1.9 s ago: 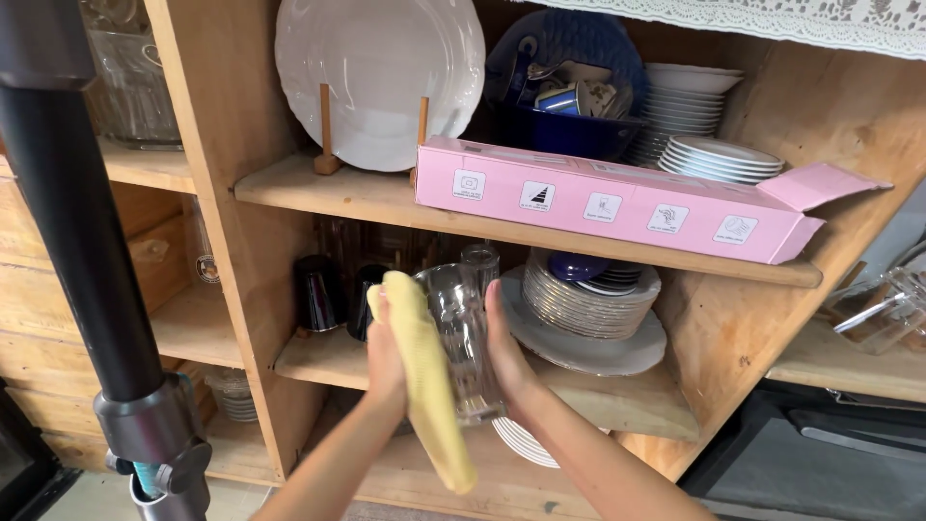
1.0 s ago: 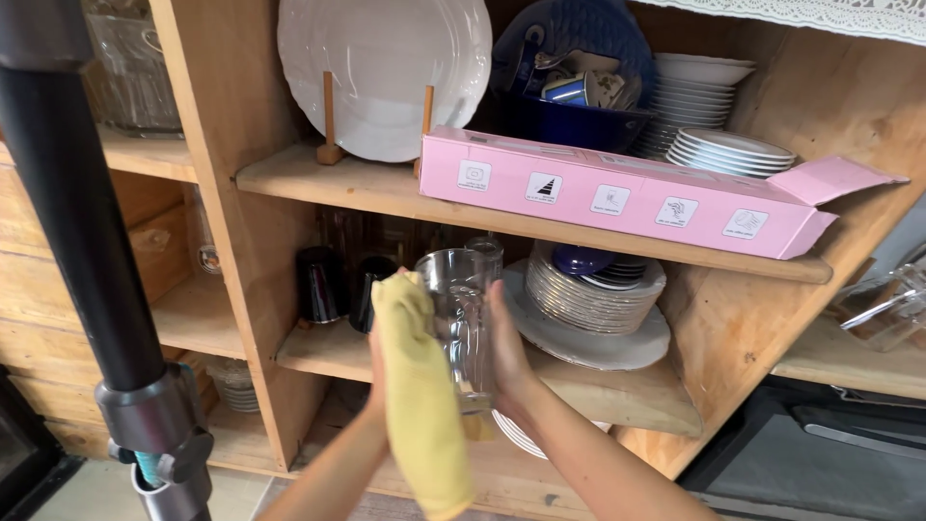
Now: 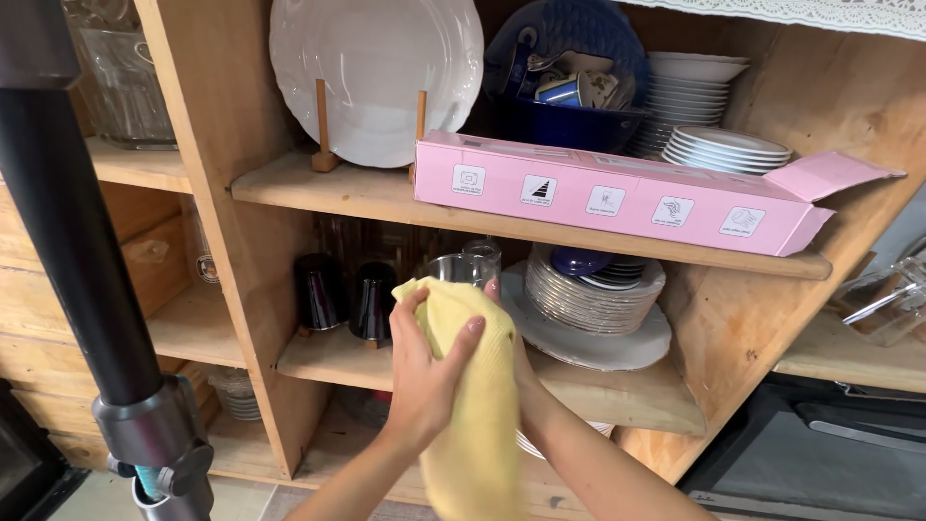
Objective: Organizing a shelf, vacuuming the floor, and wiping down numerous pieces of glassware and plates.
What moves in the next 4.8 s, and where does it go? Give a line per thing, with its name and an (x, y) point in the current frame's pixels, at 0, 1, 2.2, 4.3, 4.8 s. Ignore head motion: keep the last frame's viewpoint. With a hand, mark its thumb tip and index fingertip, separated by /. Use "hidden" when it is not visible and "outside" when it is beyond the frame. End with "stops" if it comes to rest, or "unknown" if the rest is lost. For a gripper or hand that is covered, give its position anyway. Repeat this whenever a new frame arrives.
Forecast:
yellow cloth: (472, 391) (452, 375) (341, 393) hidden hidden
clear drinking glass: (463, 275) hidden (424, 349) (417, 252) hidden
left hand: (475, 323)/(423, 292) (414, 279)/(397, 252) (410, 324)/(389, 288) unknown
right hand: (498, 284)/(433, 301) (433, 340)/(417, 331) (462, 322)/(408, 367) (398, 255)/(433, 225) (350, 307)/(372, 258)

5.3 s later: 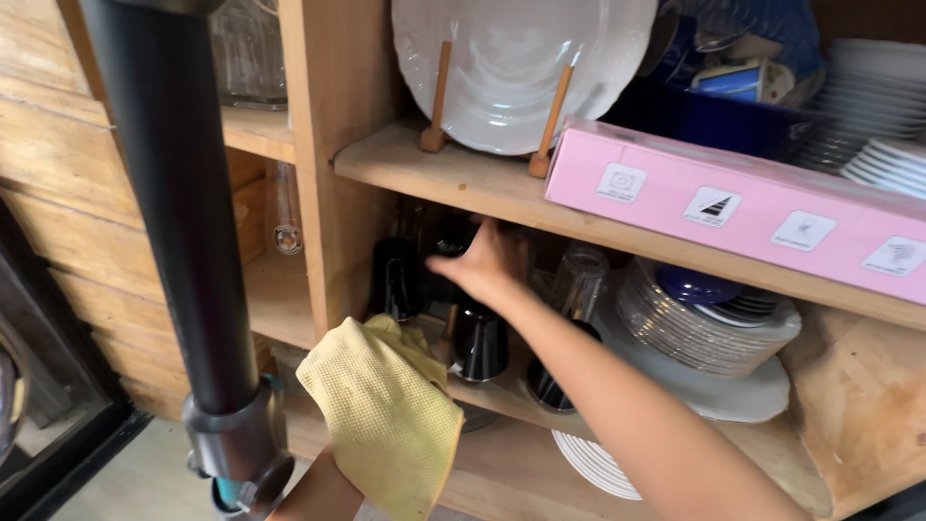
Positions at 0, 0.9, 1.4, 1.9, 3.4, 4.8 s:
yellow cloth: hidden (448, 388) (441, 414) (413, 391) (432, 380) (442, 412)
black tumbler: (451, 253) (481, 299) (490, 351) (465, 322) (589, 372) (617, 425)
right hand: (430, 264)/(481, 214) (456, 285)/(469, 261) (471, 293)/(491, 296) (512, 289)/(474, 339) (533, 281)/(502, 294) (509, 305)/(514, 305)

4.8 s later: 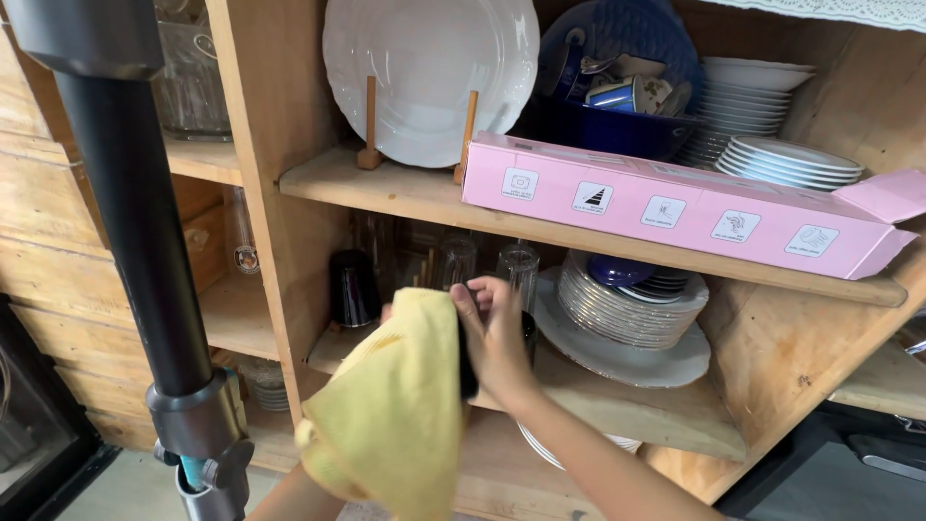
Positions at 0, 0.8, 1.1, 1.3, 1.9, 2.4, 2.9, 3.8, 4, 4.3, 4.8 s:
yellow cloth: (391, 405) (320, 402) (328, 430) (342, 425) (342, 430) (355, 420) stops
black tumbler: (466, 355) (437, 298) (413, 263) (396, 252) (397, 265) (397, 292) (408, 289) stops
black tumbler: (353, 288) (353, 288) (353, 288) (353, 288) (353, 288) (353, 288) (353, 288) (341, 266) stops
left hand: (421, 351)/(396, 304) (385, 351)/(380, 311) (345, 352)/(352, 310) (346, 348)/(340, 309) (345, 354)/(336, 308) (345, 342)/(327, 297) (336, 348)/(313, 299) (330, 346)/(318, 310) (330, 345)/(317, 310) stops
right hand: (445, 305)/(455, 308) (446, 306)/(472, 292) (422, 266)/(449, 253) (406, 262)/(441, 234) (394, 261)/(418, 220) (396, 300)/(406, 256) (366, 297)/(371, 255) (348, 281)/(380, 254) stops

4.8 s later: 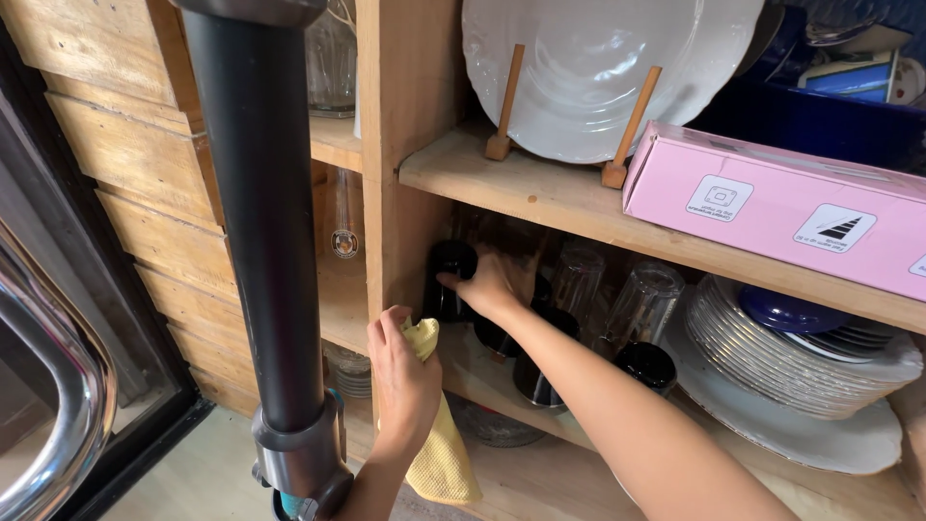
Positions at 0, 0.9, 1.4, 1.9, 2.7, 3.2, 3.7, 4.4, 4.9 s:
yellow cloth: (441, 449) (463, 411) (454, 427) (467, 436) (431, 369) (462, 394) (498, 446) (448, 490) (409, 482)
black tumbler: (449, 281) (502, 310) (546, 445) (545, 442) (491, 384) (542, 425) (603, 489) (532, 490) outside
left hand: (423, 352)/(405, 310) (422, 302)/(408, 314) (428, 287)/(451, 298) (429, 304)/(460, 306) (444, 293)/(428, 283) (449, 305)/(465, 298) (494, 365)/(499, 345) (480, 396)/(458, 381) (358, 338)/(384, 365)
right hand: (440, 279)/(473, 245) (528, 267)/(537, 263) (584, 338)/(517, 363) (563, 397)/(528, 400) (489, 328)/(492, 311) (532, 408)/(545, 359) (607, 374)/(536, 378) (534, 380)/(472, 371) (459, 441)/(444, 386)

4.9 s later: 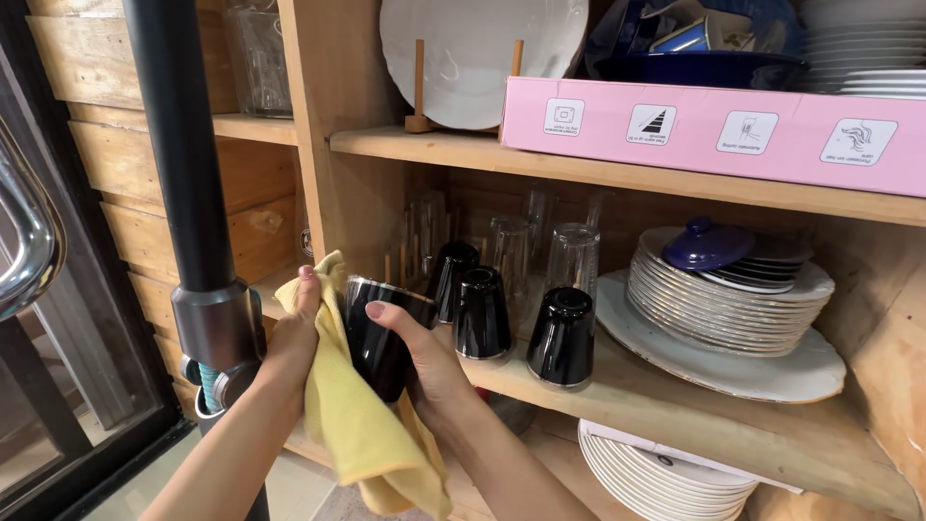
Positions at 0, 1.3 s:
black tumbler: (385, 336) (411, 345)
left hand: (313, 271)/(344, 317) (347, 276)/(401, 288)
right hand: (375, 310)/(380, 301) (460, 285)/(434, 304)

